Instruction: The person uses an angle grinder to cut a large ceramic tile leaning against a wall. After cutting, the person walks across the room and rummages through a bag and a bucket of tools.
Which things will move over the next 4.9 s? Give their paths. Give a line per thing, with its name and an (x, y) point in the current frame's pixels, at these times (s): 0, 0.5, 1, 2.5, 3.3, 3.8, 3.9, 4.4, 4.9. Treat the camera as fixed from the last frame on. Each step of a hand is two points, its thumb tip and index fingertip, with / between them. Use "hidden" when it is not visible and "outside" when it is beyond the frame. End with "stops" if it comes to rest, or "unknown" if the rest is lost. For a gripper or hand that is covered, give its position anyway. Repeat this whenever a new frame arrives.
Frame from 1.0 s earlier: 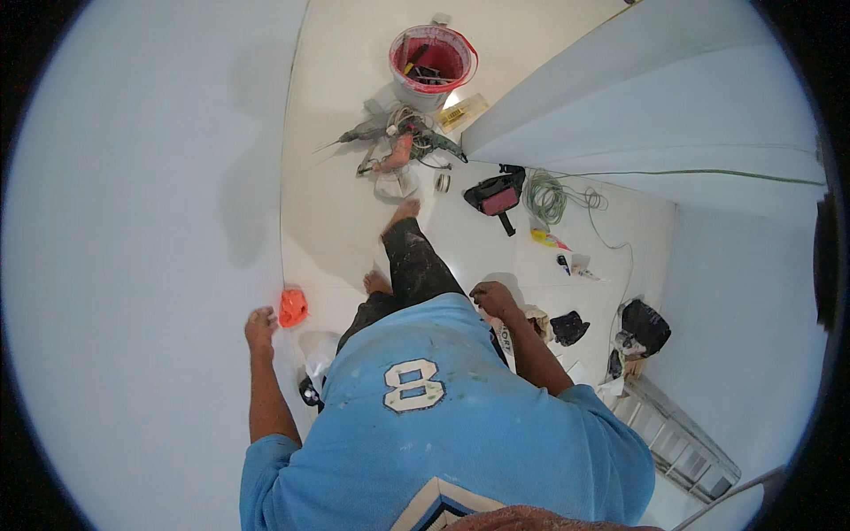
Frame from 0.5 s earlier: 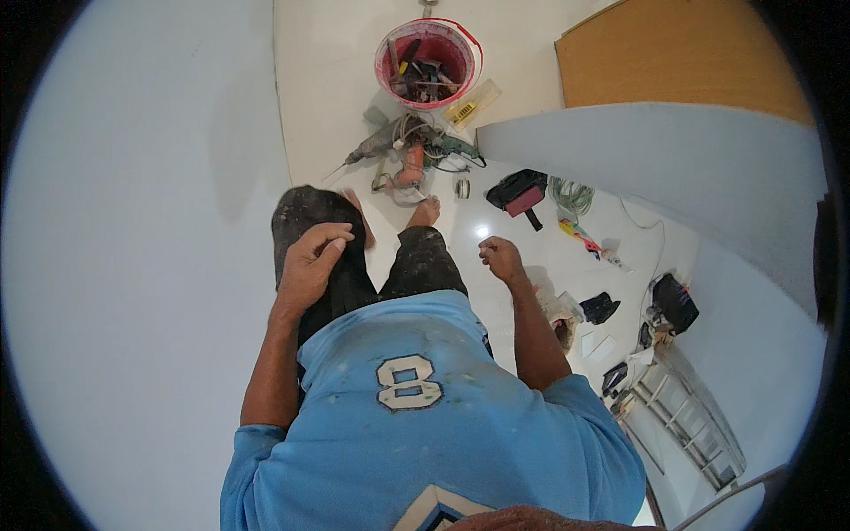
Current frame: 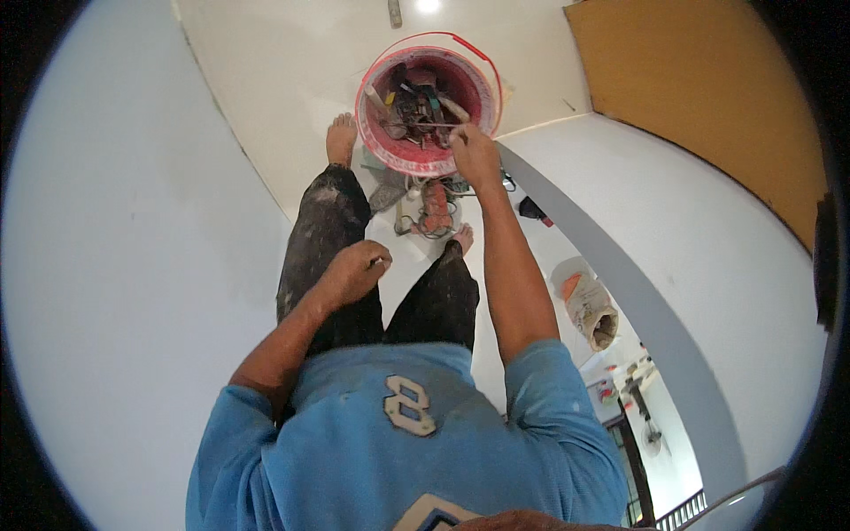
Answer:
dark gray cordless drill with red switch: (414, 104) (424, 93) (448, 94) hidden hidden hidden hidden hidden hidden
left hand: (384, 262)/(384, 257) (328, 244)/(334, 235) (372, 175)/(374, 183) unknown
right hand: (453, 136)/(456, 135) (420, 110)/(436, 107) (480, 120)/(488, 131) unknown

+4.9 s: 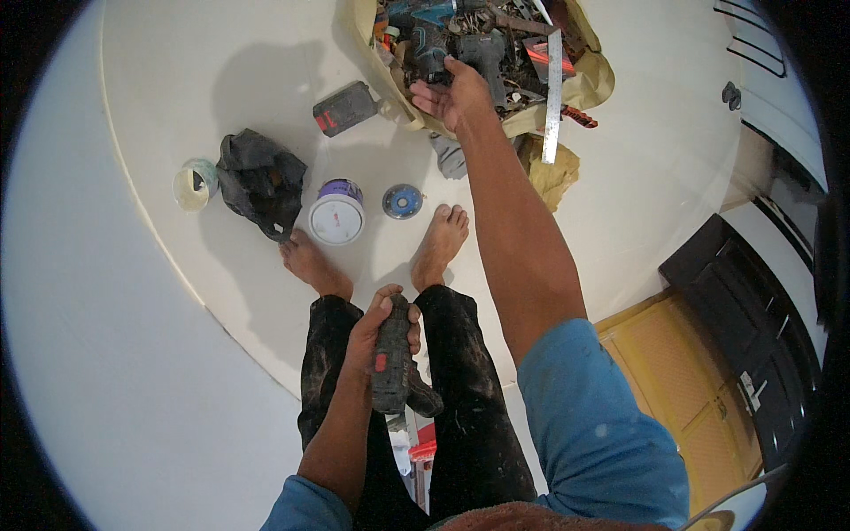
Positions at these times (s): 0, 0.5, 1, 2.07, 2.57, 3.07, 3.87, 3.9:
dark gray cordless drill with red switch: (392, 356) (396, 354) (394, 356) (389, 371) (385, 369) (399, 360) (413, 371) (413, 374)
blue and black cordless drill: (428, 32) (439, 34) (443, 318) (468, 386) (468, 381) (480, 389) (482, 370) (479, 371)
left hand: (383, 299)/(400, 287) (386, 295)/(404, 287) (400, 314)/(405, 270) (469, 342)/(443, 319) (465, 337)/(434, 317) (478, 337)/(442, 319) (498, 317)/(463, 310) (497, 313)/(463, 307)
right hand: (444, 58)/(434, 65) (464, 47)/(455, 58) (487, 372)/(508, 335) (493, 425)/(514, 415) (488, 419)/(511, 405) (500, 419)/(525, 410) (512, 378)/(519, 362) (505, 370)/(509, 353)

